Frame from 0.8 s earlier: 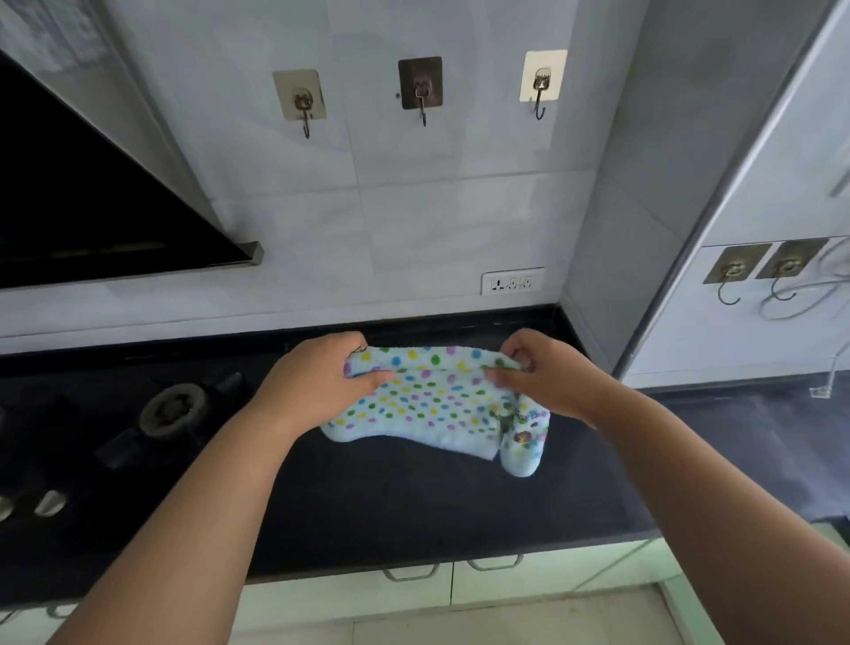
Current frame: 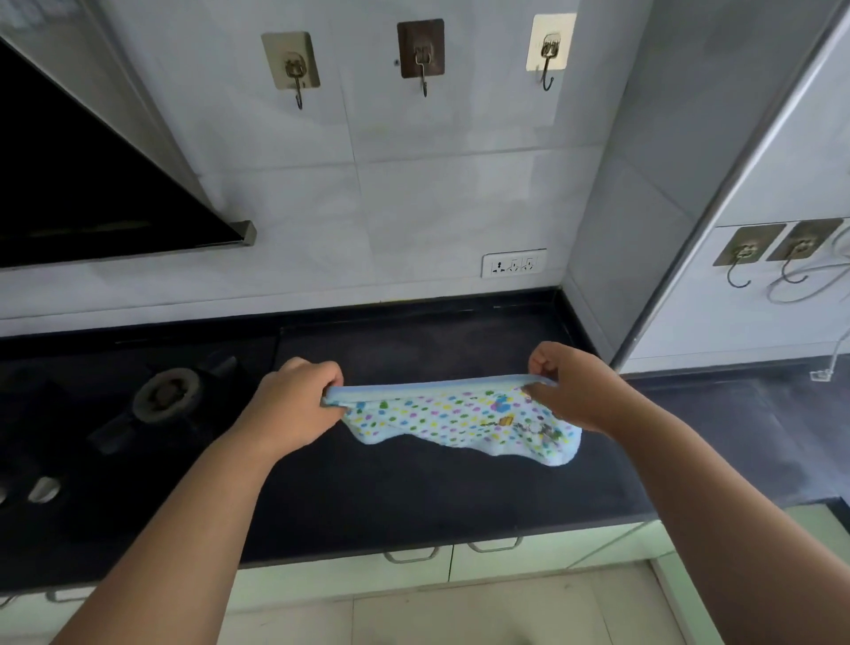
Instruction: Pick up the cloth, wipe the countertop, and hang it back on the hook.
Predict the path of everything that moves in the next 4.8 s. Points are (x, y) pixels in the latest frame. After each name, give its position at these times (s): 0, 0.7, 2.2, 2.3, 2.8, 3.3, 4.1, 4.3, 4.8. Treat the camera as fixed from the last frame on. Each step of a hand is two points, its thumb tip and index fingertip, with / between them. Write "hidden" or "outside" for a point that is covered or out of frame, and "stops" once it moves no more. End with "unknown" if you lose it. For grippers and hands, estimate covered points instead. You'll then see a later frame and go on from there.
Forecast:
light blue polka-dot cloth: (452, 416) (435, 424) (431, 439) (423, 421) (476, 372) (440, 381) (387, 436) (380, 396) (501, 378)
left hand: (340, 410)/(330, 399) (316, 391)/(309, 395) (421, 429)/(409, 403) (414, 410)/(402, 385) (480, 359)/(466, 342) (430, 378)/(426, 355) (368, 433)/(349, 410) (369, 384)/(353, 365) (505, 371)/(496, 349)
right hand: (532, 387)/(534, 380) (543, 385)/(537, 386) (428, 426)/(440, 399) (422, 406)/(431, 382) (487, 361)/(499, 339) (440, 376)/(457, 353) (374, 425)/(383, 397) (378, 387)/(382, 366) (513, 372)/(527, 350)

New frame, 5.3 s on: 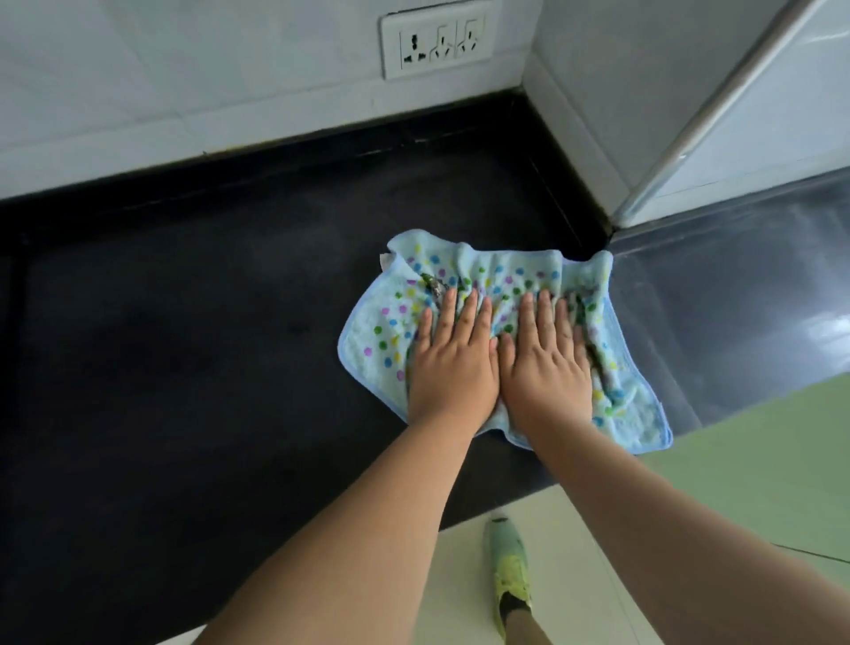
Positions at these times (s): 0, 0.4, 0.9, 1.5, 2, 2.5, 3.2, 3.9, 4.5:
light blue polka-dot cloth: (498, 339) (463, 431) hidden hidden hidden hidden hidden hidden hidden
left hand: (490, 338)/(480, 296) (440, 397)/(456, 400) unknown
right hand: (507, 335)/(535, 295) (476, 404)/(473, 414) unknown

